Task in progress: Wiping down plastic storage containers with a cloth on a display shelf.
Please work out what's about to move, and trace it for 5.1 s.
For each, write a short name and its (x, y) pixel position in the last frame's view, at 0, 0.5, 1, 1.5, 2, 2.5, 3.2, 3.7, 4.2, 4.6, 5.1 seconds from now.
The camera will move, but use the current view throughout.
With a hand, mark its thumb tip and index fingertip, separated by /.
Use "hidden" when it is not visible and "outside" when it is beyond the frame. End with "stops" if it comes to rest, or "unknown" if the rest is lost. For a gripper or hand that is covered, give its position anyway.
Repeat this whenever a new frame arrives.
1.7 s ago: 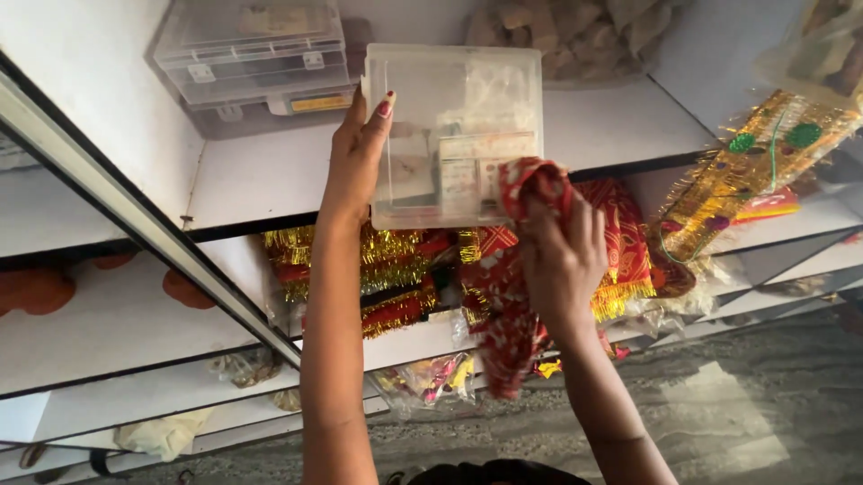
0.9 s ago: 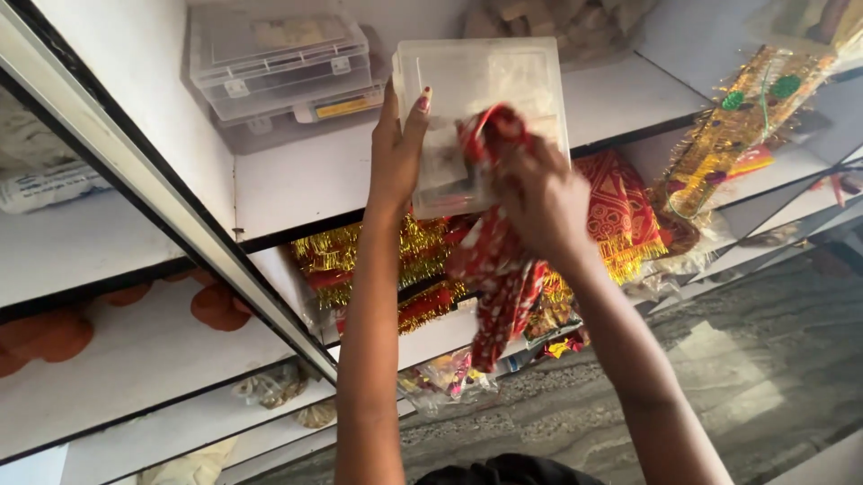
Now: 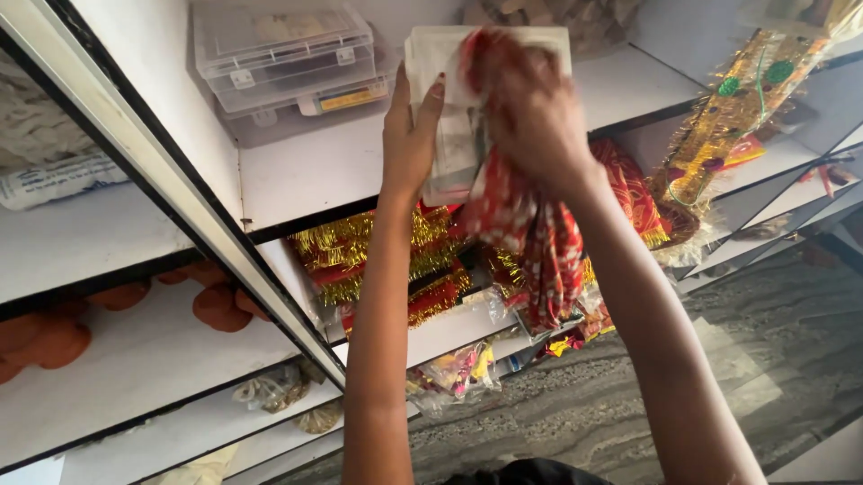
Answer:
red floral cloth: (523, 195) (520, 198) (510, 202) (502, 216) (498, 200) (501, 175) (496, 181) (496, 181) (506, 167) (498, 170) (506, 172)
left hand: (436, 91)/(404, 67) (439, 90)/(405, 65) (441, 88)/(403, 66) (436, 82)/(401, 64) (432, 78)/(398, 64) (430, 85)/(396, 67) (429, 86)/(391, 70) stops
right hand: (504, 108)/(492, 67) (515, 109)/(515, 54) (507, 109)/(514, 66) (482, 114)/(471, 64) (477, 89)/(466, 61) (486, 82)/(486, 20) (491, 55)/(479, 21) (503, 71)/(498, 21) (529, 73)/(526, 40) (493, 85)/(494, 44) (517, 72)/(511, 22)

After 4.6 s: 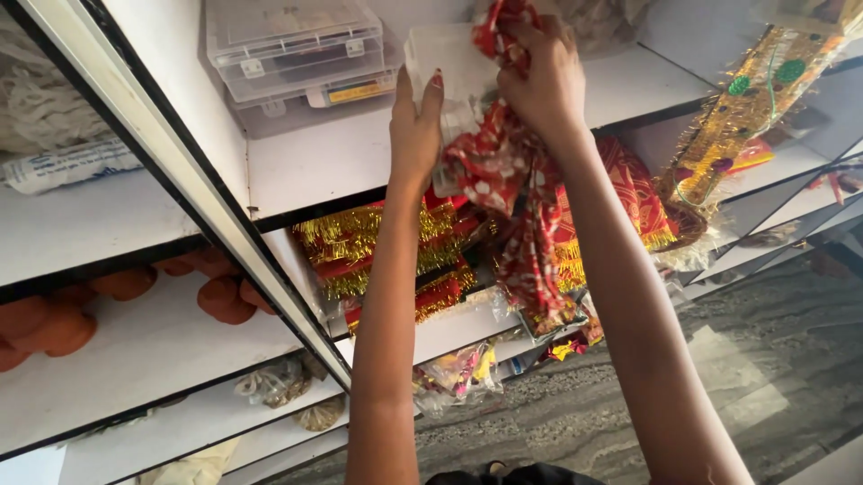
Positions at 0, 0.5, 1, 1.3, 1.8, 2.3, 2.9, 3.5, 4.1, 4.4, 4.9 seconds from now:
red floral cloth: (510, 164) (517, 167) (520, 173) (519, 175) (523, 170) (525, 188) (497, 245) (458, 250) (474, 258) (505, 259) (525, 185)
left hand: (435, 80)/(400, 66) (438, 78)/(402, 65) (435, 79)/(400, 64) (432, 77)/(399, 64) (434, 78)/(398, 61) (435, 74)/(399, 57) (470, 84)/(400, 55) (466, 85)/(402, 50) stops
right hand: (507, 77)/(508, 36) (531, 65)/(526, 15) (512, 76)/(499, 18) (505, 94)/(496, 69) (529, 69)/(521, 41) (535, 98)/(532, 79) (490, 169)/(482, 131) (476, 186)/(470, 169) (490, 189)/(489, 165) (526, 171)/(525, 145) (488, 73)/(477, 45)

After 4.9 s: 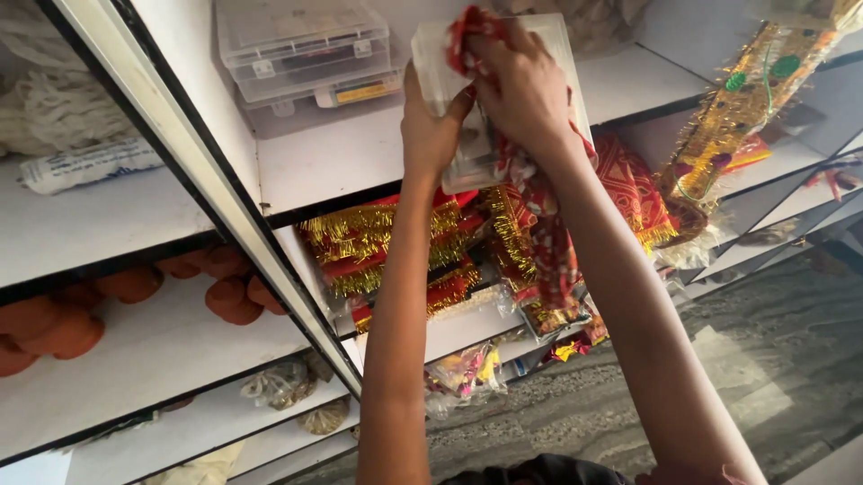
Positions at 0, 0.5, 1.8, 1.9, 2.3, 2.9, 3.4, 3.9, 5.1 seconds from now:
red floral cloth: (534, 182) (517, 175) (529, 171) (531, 170) (533, 160) (529, 178) (542, 166) (535, 165) (536, 175)
left hand: (474, 91)/(412, 57) (460, 100)/(415, 61) (476, 93)/(417, 57) (480, 95)/(416, 61) (476, 94)/(418, 54) (479, 91)/(415, 57) stops
right hand: (497, 74)/(485, 47) (461, 76)/(444, 48) (478, 64)/(501, 50) (488, 50)/(511, 40) (514, 52)/(507, 13) (504, 63)/(493, 29) (514, 63)/(500, 28) (500, 70)/(492, 30) (519, 68)/(529, 38)

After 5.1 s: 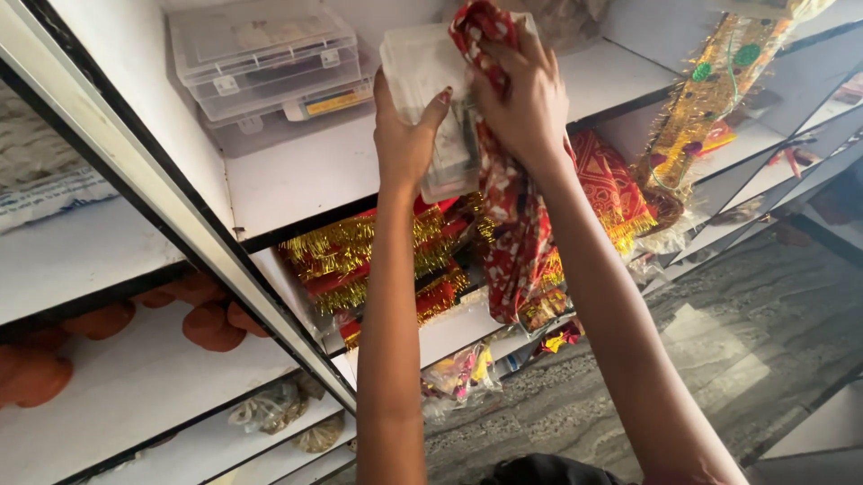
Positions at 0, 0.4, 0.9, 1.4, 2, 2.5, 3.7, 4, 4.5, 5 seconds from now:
red floral cloth: (510, 182) (512, 189) (481, 221) (538, 194) (535, 198) (501, 193) (498, 166) (510, 181) stops
right hand: (485, 76)/(492, 46) (505, 95)/(492, 63) (486, 131)/(482, 87) (539, 103)/(535, 64) (536, 115)/(537, 77) (472, 98)/(462, 50) (472, 45)/(471, 20) (460, 85)/(461, 53) (473, 92)/(464, 51) (460, 91)/(462, 54)

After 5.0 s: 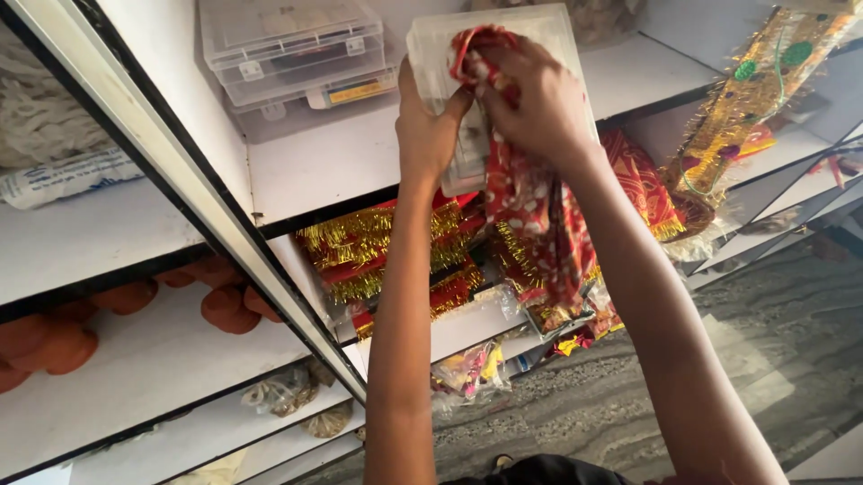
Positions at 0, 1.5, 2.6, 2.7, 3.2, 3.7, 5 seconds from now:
red floral cloth: (531, 178) (533, 194) (539, 178) (538, 175) (529, 179) (524, 168) (528, 158)
right hand: (487, 88)/(491, 49) (506, 105)/(506, 67) (517, 83)/(515, 39) (519, 63)/(524, 18) (518, 56)/(502, 19) (504, 51)/(497, 11) (497, 45)/(486, 0)

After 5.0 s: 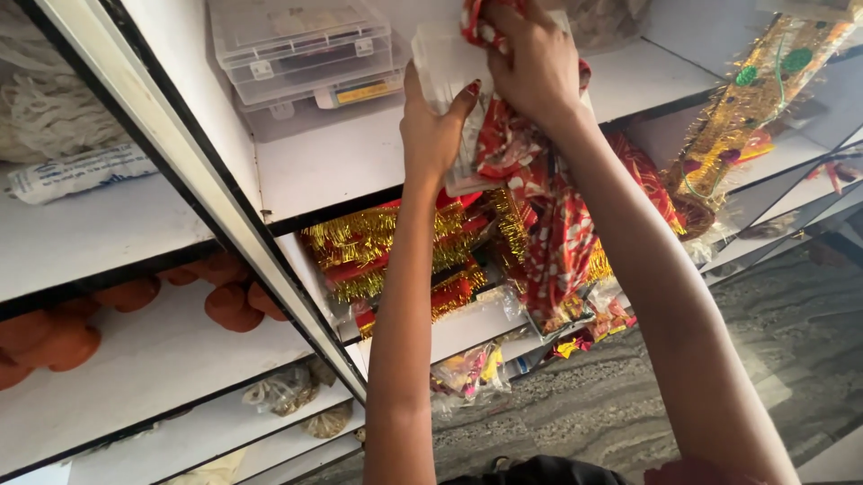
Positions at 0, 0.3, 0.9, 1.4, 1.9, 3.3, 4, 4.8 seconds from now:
translucent plastic storage box: (508, 102) (506, 108) (504, 100) (505, 103) (505, 103) (506, 104) (509, 99) (635, 101)
red floral cloth: (534, 162) (541, 164) (537, 163) (532, 162) (535, 156) (569, 196) (579, 202) (748, 201)
left hand: (474, 93)/(413, 60) (472, 96)/(413, 61) (471, 94)/(409, 60) (471, 96)/(408, 61) (470, 96)/(412, 60) (475, 86)/(415, 55) (480, 84)/(423, 43) (602, 150)/(496, 55)
right hand: (504, 51)/(494, 7) (511, 36)/(513, 3) (494, 56)/(489, 26) (526, 31)/(534, 20) (510, 48)/(514, 10) (583, 82)/(608, 47) (585, 115)/(615, 73) (721, 151)/(747, 84)

